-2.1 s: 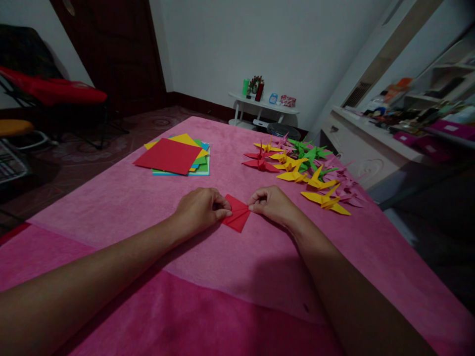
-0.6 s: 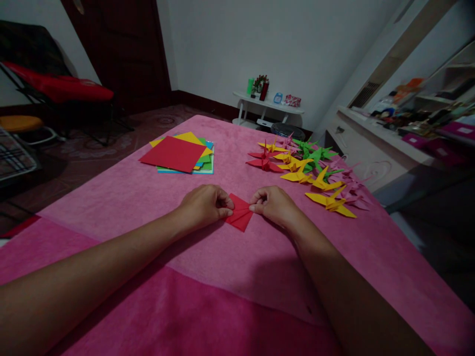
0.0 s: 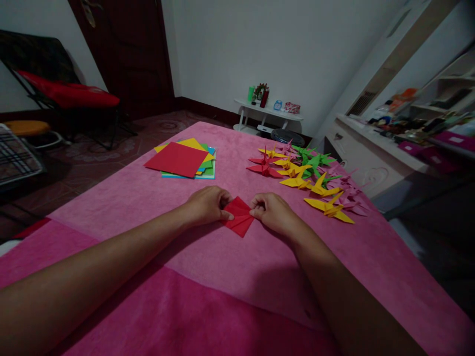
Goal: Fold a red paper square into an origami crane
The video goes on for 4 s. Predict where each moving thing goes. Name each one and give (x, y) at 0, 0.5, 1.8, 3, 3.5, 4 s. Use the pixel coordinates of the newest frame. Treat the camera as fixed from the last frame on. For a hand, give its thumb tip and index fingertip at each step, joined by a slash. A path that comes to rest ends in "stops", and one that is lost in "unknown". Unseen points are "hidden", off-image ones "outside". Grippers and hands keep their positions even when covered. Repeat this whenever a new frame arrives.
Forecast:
folded red origami paper: (239, 217) (241, 200) (244, 216) (238, 201) (239, 210) (240, 214)
left hand: (232, 218)/(230, 214) (243, 203)/(235, 208) (248, 221)/(238, 222) (244, 205)/(231, 211) (246, 211)/(228, 215) (243, 218)/(231, 219)
right hand: (253, 213)/(251, 212) (253, 187)/(252, 191) (243, 194)/(250, 205) (242, 199)/(241, 204) (241, 200)/(245, 207) (242, 199)/(245, 207)

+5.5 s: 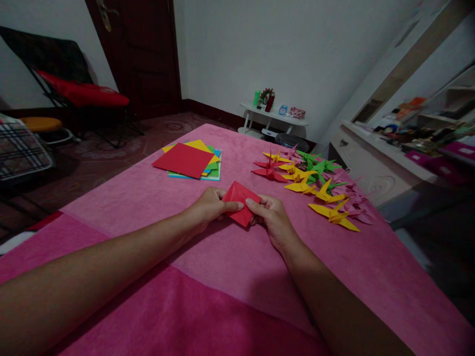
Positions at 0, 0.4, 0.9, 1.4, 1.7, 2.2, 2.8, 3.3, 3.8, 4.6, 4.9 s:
folded red origami paper: (242, 203) (241, 205) (239, 197) (247, 198) (255, 203) (257, 219) stops
left hand: (247, 205)/(237, 210) (246, 207)/(239, 210) (246, 197)/(243, 199) (235, 189)/(230, 200) (244, 206)/(239, 217) (242, 217)/(248, 208) (248, 238)/(247, 237) (246, 237)/(250, 235) (248, 238)/(244, 239) stops
right hand: (246, 200)/(248, 209) (245, 202)/(248, 208) (243, 202)/(243, 202) (252, 200)/(254, 204) (261, 199)/(264, 201) (262, 215)/(270, 217) (263, 213)/(267, 206) (261, 228)/(248, 220) (267, 209)/(258, 206) (249, 261)/(258, 222) (256, 241)/(268, 211)

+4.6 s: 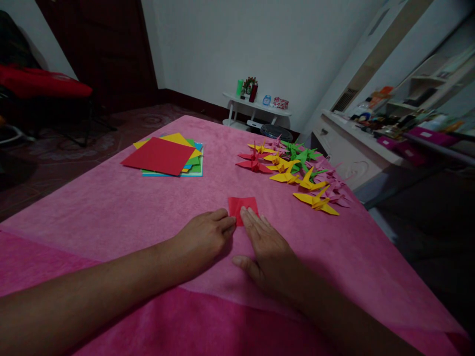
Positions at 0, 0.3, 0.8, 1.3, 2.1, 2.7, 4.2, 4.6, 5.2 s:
folded red origami paper: (242, 210) (244, 210) (243, 210) (236, 202) (220, 179) (217, 188) (237, 193) (240, 197) (237, 210)
left hand: (231, 237)/(229, 237) (231, 236)/(230, 236) (230, 236)/(230, 237) (223, 199)/(222, 188) (231, 190)/(223, 195) (207, 168)/(211, 197) (234, 205)/(222, 222) (238, 212)/(224, 227) (241, 210)/(227, 223)
right hand: (235, 257)/(244, 216) (242, 236)/(253, 204) (252, 214)/(255, 200) (246, 201)/(246, 191) (225, 197)/(228, 209) (221, 205)/(221, 218) (259, 183)/(258, 196) (233, 197)/(238, 192) (236, 196)/(243, 199)

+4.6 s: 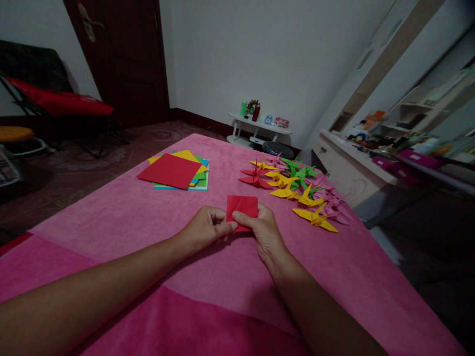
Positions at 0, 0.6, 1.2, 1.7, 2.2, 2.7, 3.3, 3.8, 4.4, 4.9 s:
folded red origami paper: (242, 212) (239, 224) (236, 215) (233, 210) (234, 210) (233, 208) (234, 211) (234, 211) (236, 212) (238, 221)
left hand: (240, 225)/(226, 239) (242, 223)/(229, 235) (232, 205)/(225, 229) (230, 201)/(226, 221) (233, 212)/(232, 207) (235, 216)/(230, 202) (234, 219)/(230, 206) (232, 218)/(230, 205) (234, 217)/(227, 199) (232, 225)/(234, 198)
right hand: (235, 211)/(240, 206) (238, 210)/(244, 213) (249, 199)/(246, 210) (241, 214)/(242, 216) (241, 213)/(246, 215) (247, 209)/(247, 189) (247, 209)/(246, 191) (250, 207)/(246, 202) (239, 215)/(243, 203) (242, 217)/(238, 216)

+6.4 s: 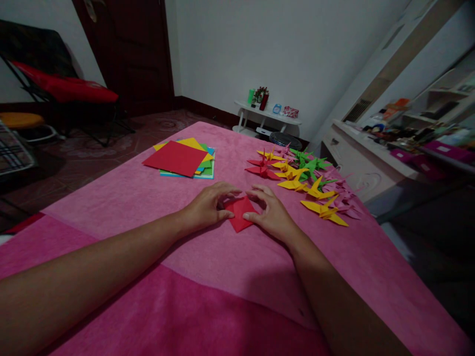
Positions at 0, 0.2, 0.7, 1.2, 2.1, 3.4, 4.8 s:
folded red origami paper: (240, 214) (242, 212) (246, 195) (247, 194) (245, 195) stops
left hand: (237, 215)/(243, 193) (236, 215)/(241, 194) (242, 195)/(245, 182) (243, 195)/(250, 180) (240, 195)/(236, 191) (244, 205)/(243, 197) (230, 199)/(234, 203)
right hand: (244, 214)/(245, 193) (245, 214)/(248, 190) (252, 196)/(253, 179) (254, 196)/(252, 178) (251, 198)/(250, 195) (246, 207)/(248, 204) (251, 208)/(253, 207)

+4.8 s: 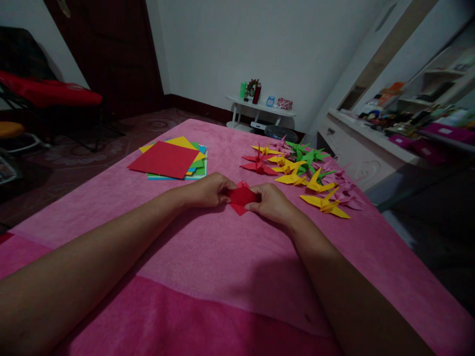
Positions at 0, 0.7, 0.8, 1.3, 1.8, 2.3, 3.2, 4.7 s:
left hand: (225, 200)/(229, 204) (230, 202)/(231, 202) (231, 203)/(234, 201) (228, 201)/(227, 203) (231, 202)/(231, 204) (235, 203)/(233, 205) (237, 207)/(237, 211) (239, 208)/(240, 204)
right hand: (248, 207)/(250, 206) (248, 208)/(244, 200) (247, 208)/(243, 200) (247, 207)/(242, 197) (249, 207)/(246, 205) (246, 204)/(242, 199) (252, 208)/(239, 213) (245, 204)/(247, 206)

